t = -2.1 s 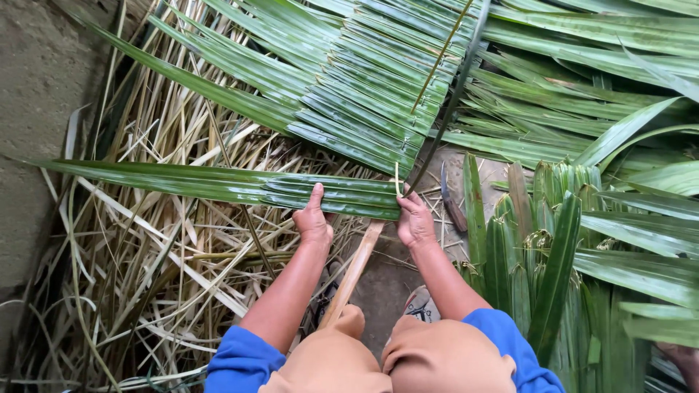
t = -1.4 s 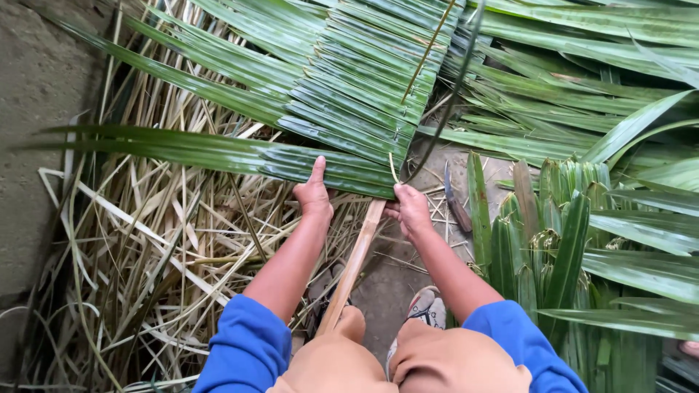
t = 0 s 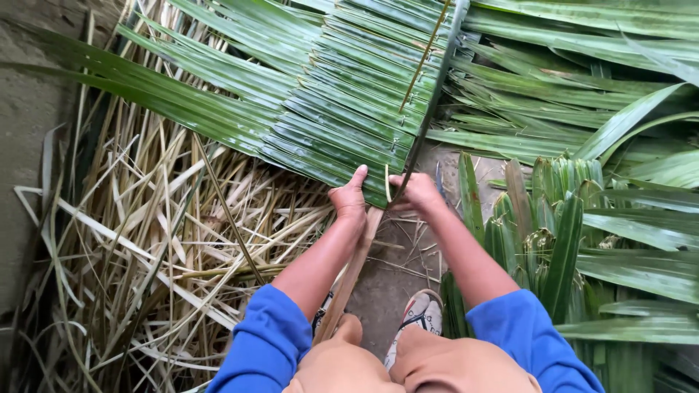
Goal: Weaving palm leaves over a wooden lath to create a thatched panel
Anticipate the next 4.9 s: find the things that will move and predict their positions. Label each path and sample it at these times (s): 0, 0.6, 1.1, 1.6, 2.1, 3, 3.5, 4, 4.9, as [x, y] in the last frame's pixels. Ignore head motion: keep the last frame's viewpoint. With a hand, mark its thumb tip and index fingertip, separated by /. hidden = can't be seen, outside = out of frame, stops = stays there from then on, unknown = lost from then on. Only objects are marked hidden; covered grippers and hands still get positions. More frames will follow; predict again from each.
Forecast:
thatched palm panel on wooden lath: [360, 87] [357, 88] [363, 95] [361, 95] [358, 92] [337, 92] [338, 87] [338, 88] [331, 82]
long green palm leaves: [278, 144] [278, 144] [281, 146] [277, 144] [275, 142] [257, 142] [258, 138] [250, 148] [246, 145]
thin stitching strip: [435, 98] [436, 45] [434, 139] [397, 163] [384, 167] [337, 156] [349, 150] [347, 151] [357, 145]
left hand: [365, 163]/[353, 175] [366, 166]/[359, 171] [367, 165]/[355, 176] [367, 163]/[356, 173] [361, 169]/[352, 177] [327, 149]/[330, 157] [331, 148]/[333, 158] [328, 149]/[329, 164] [329, 151]/[331, 164]
right hand: [391, 181]/[397, 184] [421, 70]/[416, 71] [397, 166]/[398, 164] [391, 166]/[390, 166] [382, 173]/[387, 173] [367, 185]/[368, 180] [376, 189]/[369, 198] [350, 189]/[351, 193] [361, 187]/[358, 180]

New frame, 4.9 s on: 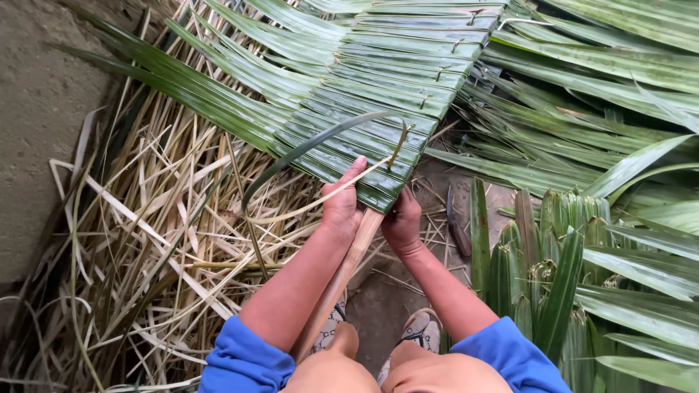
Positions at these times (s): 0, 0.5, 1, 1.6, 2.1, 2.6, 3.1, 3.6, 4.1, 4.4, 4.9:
thatched palm panel on wooden lath: [377, 93] [389, 100] [394, 106] [395, 115] [400, 106] [398, 102] [404, 96] [418, 88] [415, 98] stops
long green palm leaves: [284, 144] [297, 150] [308, 151] [315, 155] [317, 151] [310, 150] [314, 151] [325, 139] [326, 137] stops
thin stitching strip: [391, 155] [409, 174] [440, 182] [408, 241] [496, 191] [458, 162] [429, 164] [426, 161] [436, 164] [436, 188] [424, 166]
left hand: [361, 158]/[360, 170] [375, 171]/[372, 182] [391, 175]/[384, 187] [397, 175]/[383, 186] [411, 194]/[399, 200] [407, 193]/[398, 197] [403, 190]/[395, 194] [419, 179]/[412, 182] [419, 173]/[410, 182] [419, 173]/[410, 181] [419, 176]/[410, 187]
right hand: [389, 196]/[387, 188] [412, 196]/[417, 191] [411, 202]/[409, 197] [419, 265]/[413, 262] [519, 138]/[530, 114] [432, 150]/[433, 145] [414, 162]/[417, 159] [430, 186]/[428, 180] [415, 192]/[416, 190] [414, 226]/[415, 225] [414, 206]/[411, 205]

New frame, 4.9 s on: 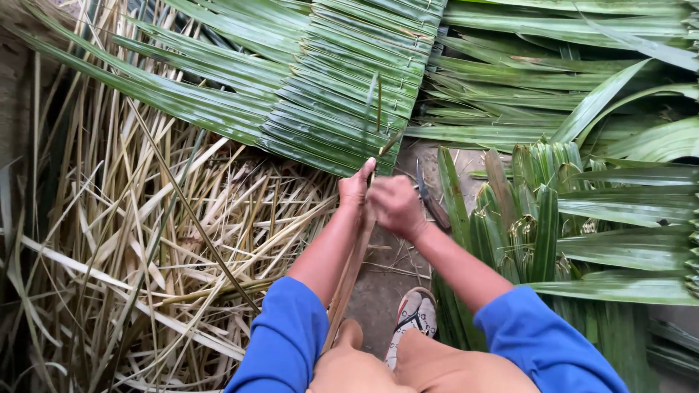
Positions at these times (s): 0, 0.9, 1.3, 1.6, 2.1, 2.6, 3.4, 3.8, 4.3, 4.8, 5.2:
thatched palm panel on wooden lath: [352, 85] [352, 91] [351, 92] [356, 88] [405, 93] stops
long green palm leaves: [453, 317] [453, 317] [453, 317] [453, 317] [453, 317] [487, 306] outside [544, 380] outside outside outside
thin stitching strip: [374, 153] [375, 203] [374, 207] [389, 207] [397, 135] stops
left hand: [375, 162]/[368, 174] [375, 153]/[362, 158] [373, 154]/[362, 157] [368, 164]/[356, 174] [380, 241]/[386, 236] [435, 266]/[418, 231] [435, 247]/[424, 235] [464, 282]/[484, 239] [484, 264]/[474, 255] [479, 274]/[483, 257] [486, 283]/[488, 269]
right hand: [370, 196]/[367, 195] [357, 232]/[355, 238] [347, 243]/[347, 254] [351, 263]/[357, 235] [464, 284]/[485, 268] [459, 287]/[469, 274] [518, 309]/[518, 304] [465, 303]/[479, 289] [588, 309]/[608, 298] [549, 337]/[571, 316] [517, 336]/[537, 318]

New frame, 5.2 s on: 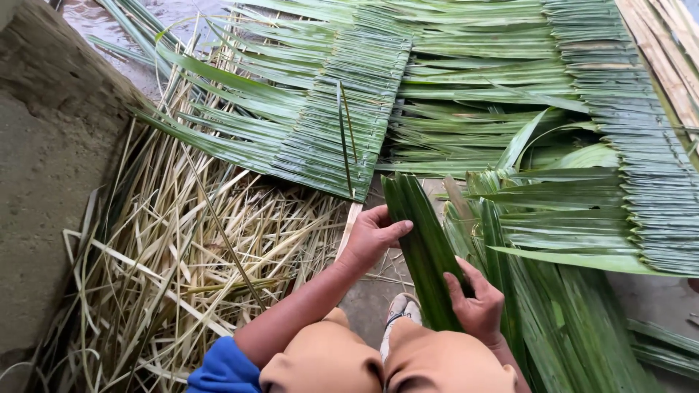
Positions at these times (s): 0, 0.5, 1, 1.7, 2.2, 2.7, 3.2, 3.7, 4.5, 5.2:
long green palm leaves: [435, 267] [426, 268] [399, 230] [369, 224] [366, 224] [367, 225] [361, 225] [362, 226] [318, 215] [292, 208]
left hand: [407, 227]/[409, 218] [406, 226]/[405, 219] [299, 207]/[295, 211] [287, 199]/[282, 205] [288, 197]/[283, 204] [289, 198]/[285, 206] [337, 211]/[336, 222] [343, 214]/[337, 224] [339, 208]/[334, 219] [301, 201]/[288, 203]
right hand: [447, 279]/[459, 261] [435, 288]/[441, 268] [388, 226]/[373, 210] [369, 220]/[364, 207] [366, 220]/[361, 209] [366, 220]/[360, 209] [364, 219]/[359, 208] [365, 221]/[368, 219] [350, 209]/[354, 210] [353, 212]/[356, 212]

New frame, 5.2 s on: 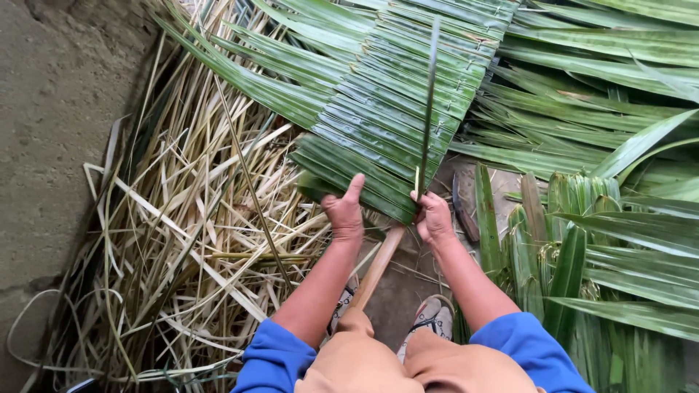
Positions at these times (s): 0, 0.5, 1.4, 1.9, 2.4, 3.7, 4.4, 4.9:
long green palm leaves: [344, 177] [304, 162] [307, 162] [307, 164] [298, 189] [296, 199] [302, 166] [308, 145]
left hand: [361, 178]/[344, 176] [335, 166]/[330, 174] [339, 157]/[328, 167] [346, 163]/[333, 172] [338, 185]/[324, 188] [329, 184]/[321, 194] [340, 162]/[331, 173] [368, 158]/[357, 172]
right hand: [415, 194]/[418, 194] [413, 198]/[418, 198] [407, 195]/[412, 195] [407, 196]/[411, 193] [412, 198]/[409, 198] [416, 204]/[420, 188] [418, 189]/[414, 188] [429, 173]/[425, 172]

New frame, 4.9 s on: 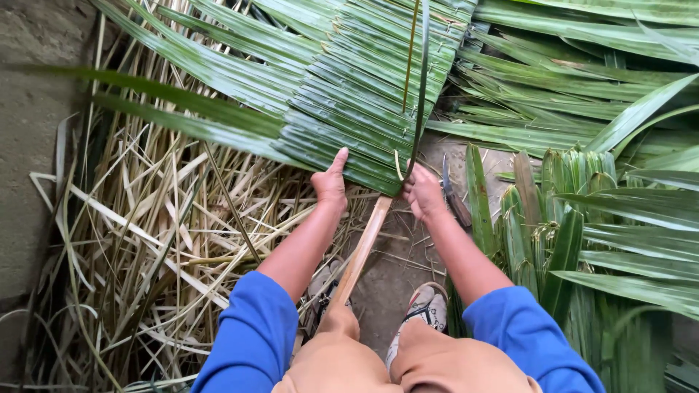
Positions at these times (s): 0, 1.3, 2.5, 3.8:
long green palm leaves: [282, 140] [287, 124] stops
thin stitching strip: [422, 93] [410, 75] [417, 123] [407, 146]
left hand: [346, 150]/[337, 164] [379, 150]/[366, 161] [377, 152]/[365, 165] [371, 153]/[361, 164]
right hand: [410, 162]/[407, 160] [410, 110]/[411, 99] [410, 154]/[409, 152] [394, 160]/[396, 160]

